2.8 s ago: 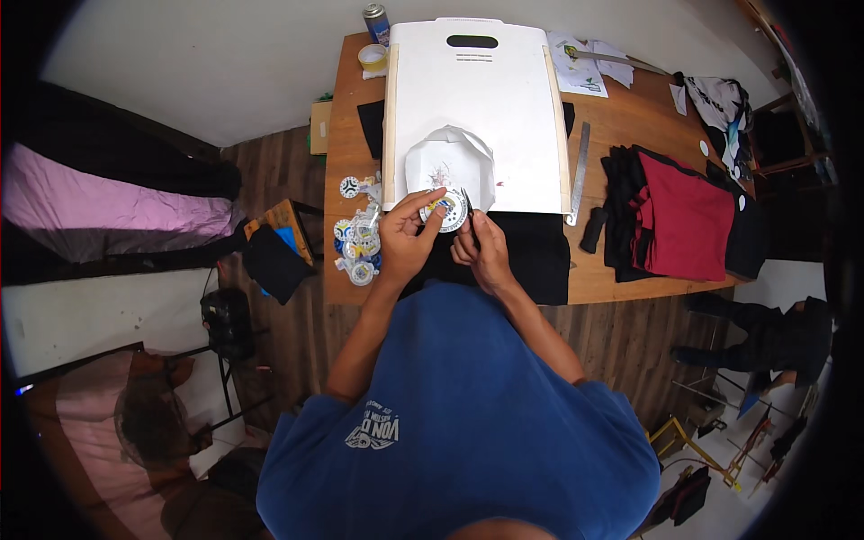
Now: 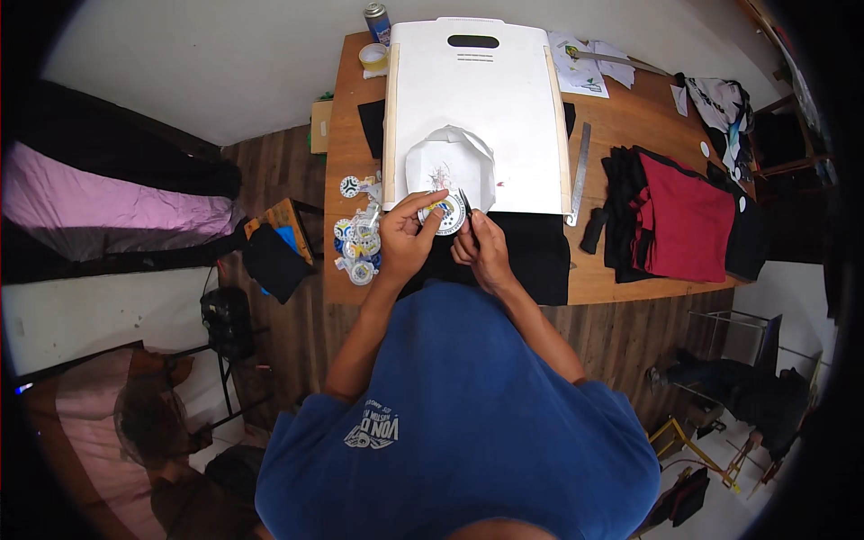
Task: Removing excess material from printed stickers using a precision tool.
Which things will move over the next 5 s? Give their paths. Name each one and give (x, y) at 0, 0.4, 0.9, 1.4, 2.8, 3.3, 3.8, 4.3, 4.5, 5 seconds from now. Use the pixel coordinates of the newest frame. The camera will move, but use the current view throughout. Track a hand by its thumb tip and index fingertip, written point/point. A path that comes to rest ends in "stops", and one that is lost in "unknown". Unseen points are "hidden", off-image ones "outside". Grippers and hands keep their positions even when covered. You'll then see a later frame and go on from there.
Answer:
round white printed sticker: hidden (445, 205) (448, 200) (441, 200) (461, 183) (452, 167) (451, 174) stops
small black thread snips: (468, 213) (473, 204) (477, 200) (473, 206) (489, 195) (487, 181) (486, 185) (493, 190) (494, 192) (487, 187)
right hand: (473, 207)/(461, 228) (477, 198)/(465, 218) (461, 200)/(458, 203) (478, 202)/(457, 216) (493, 190)/(473, 209) (493, 179)/(469, 203) (492, 182)/(470, 208) (498, 186)/(476, 212) (498, 188)/(476, 214) (490, 184)/(471, 208)

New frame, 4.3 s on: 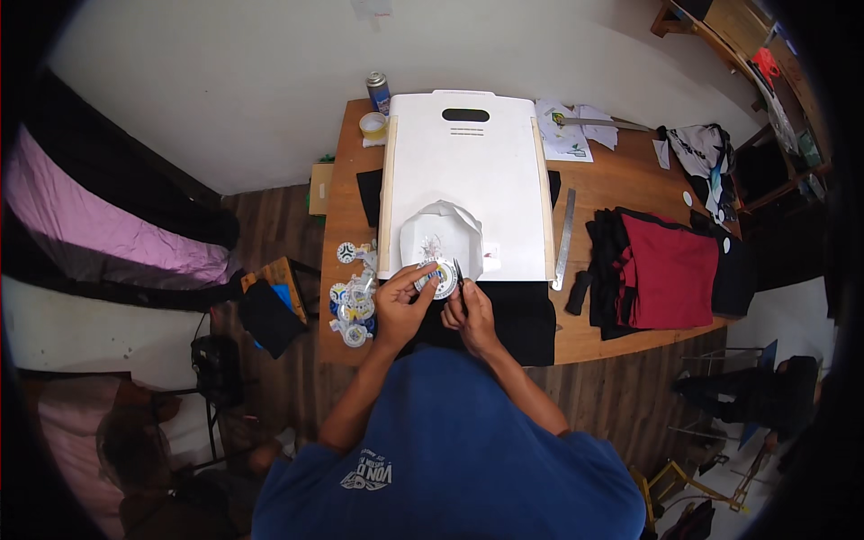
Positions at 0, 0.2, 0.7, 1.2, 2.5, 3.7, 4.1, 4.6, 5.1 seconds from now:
round white printed sticker: (436, 278) (437, 280) (435, 276) (433, 278) (437, 278) (437, 284) (439, 278) (423, 288) (396, 296)
small black thread snips: (460, 283) (461, 285) (457, 281) (456, 282) (463, 278) (459, 285) (462, 278) (454, 290) (432, 298)
left hand: (429, 280)/(428, 264) (429, 282)/(430, 264) (427, 278)/(428, 262) (427, 281)/(428, 265) (431, 278)/(433, 262) (430, 284)/(433, 269) (432, 278)/(435, 263) (414, 289)/(418, 272) (386, 297)/(391, 280)
right hand: (464, 281)/(449, 298) (463, 282)/(449, 299) (459, 279)/(446, 295) (460, 281)/(447, 297) (465, 277)/(453, 293) (462, 284)/(450, 300) (465, 277)/(455, 296) (456, 289)/(441, 308) (435, 303)/(416, 314)

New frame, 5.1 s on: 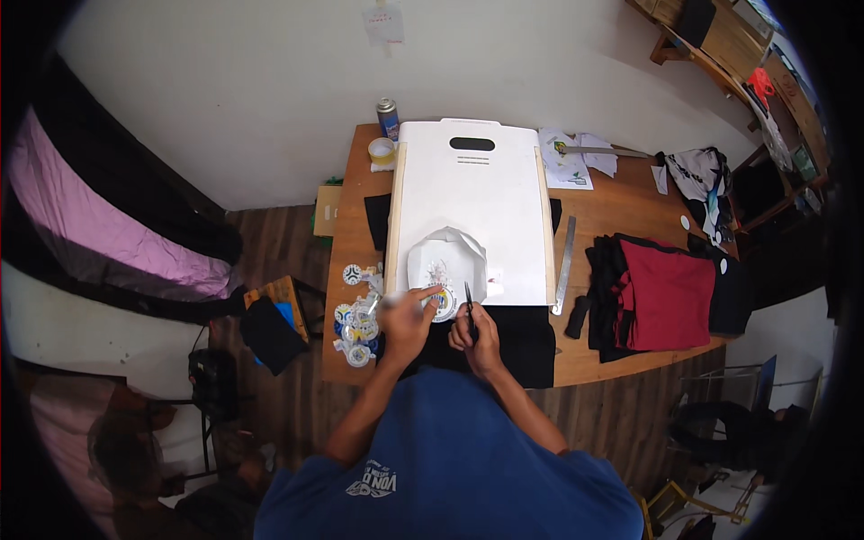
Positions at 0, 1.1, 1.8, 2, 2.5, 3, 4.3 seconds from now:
round white printed sticker: (439, 301) (444, 295) (444, 296) (445, 297) (448, 300) (454, 302) (471, 322)
small black thread snips: (468, 302) (474, 299) (465, 303) (465, 303) (468, 307) hidden (496, 322)
left hand: (431, 302)/(435, 287) (439, 295)/(440, 281) (440, 298)/(441, 283) (441, 300)/(442, 285) (443, 302)/(445, 286) (450, 305)/(452, 291) (469, 325)/(472, 308)

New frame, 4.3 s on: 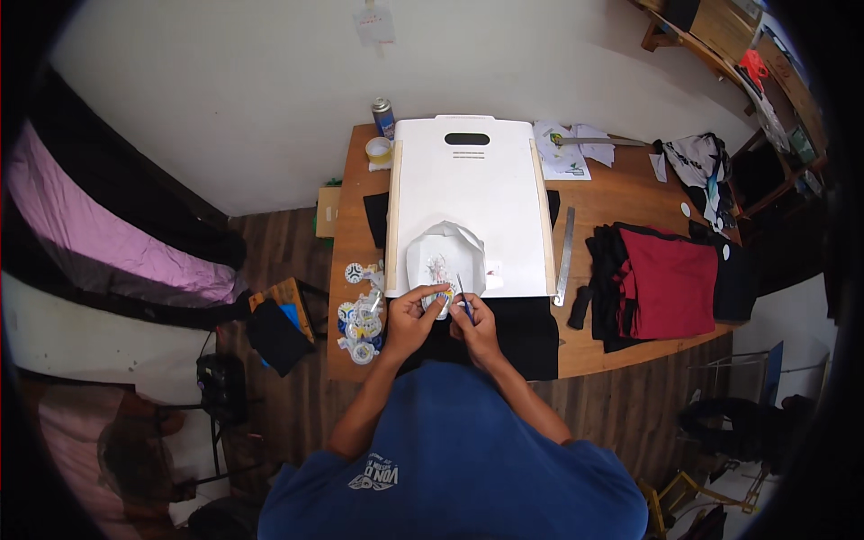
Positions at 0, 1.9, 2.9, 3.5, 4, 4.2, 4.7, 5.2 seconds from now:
round white printed sticker: (440, 297) (491, 291) (455, 277) (440, 268) (447, 250) (451, 250) (458, 249) (451, 253)
small black thread snips: (464, 297) (519, 306) (487, 279) (471, 287) (476, 258) (476, 262) (478, 260) (471, 261)
right hand: (448, 304)/(447, 302) (487, 307)/(484, 304) (474, 284)/(466, 284) (474, 279)/(456, 288) (475, 262)/(460, 269) (478, 264)/(462, 272) (482, 259)/(465, 272) (475, 262)/(458, 275)

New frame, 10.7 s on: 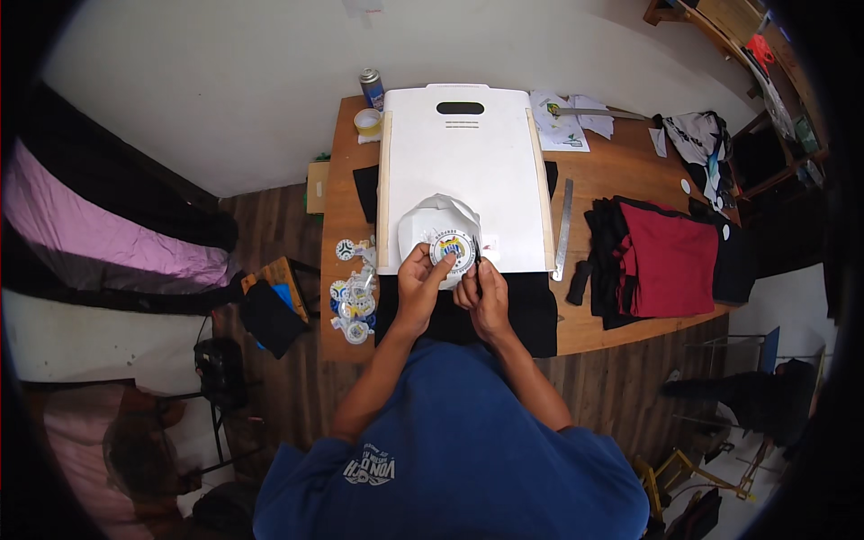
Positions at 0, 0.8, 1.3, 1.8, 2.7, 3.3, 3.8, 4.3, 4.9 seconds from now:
round white printed sticker: (452, 251) (467, 258) (521, 355) (489, 383) (463, 409) (471, 387) (477, 353) (470, 324) (461, 291)
small black thread snips: (478, 262) (496, 272) (580, 323) (534, 378) (487, 410) (492, 385) (497, 355) (489, 322) (484, 293)
left hand: (444, 253)/(441, 247) (459, 265)/(455, 256) (513, 360)/(511, 346) (489, 386)/(491, 377) (464, 408)/(464, 400) (474, 384)/(474, 377) (478, 353)/(478, 346) unknown
right hand: (481, 260)/(464, 277) (501, 267)/(481, 283) (558, 336)/(547, 325) (503, 383)/(503, 384) (492, 414)/(473, 421) (496, 387)/(478, 394) (501, 357)/(484, 366) (492, 325)/(475, 334) (488, 293)/(471, 306)

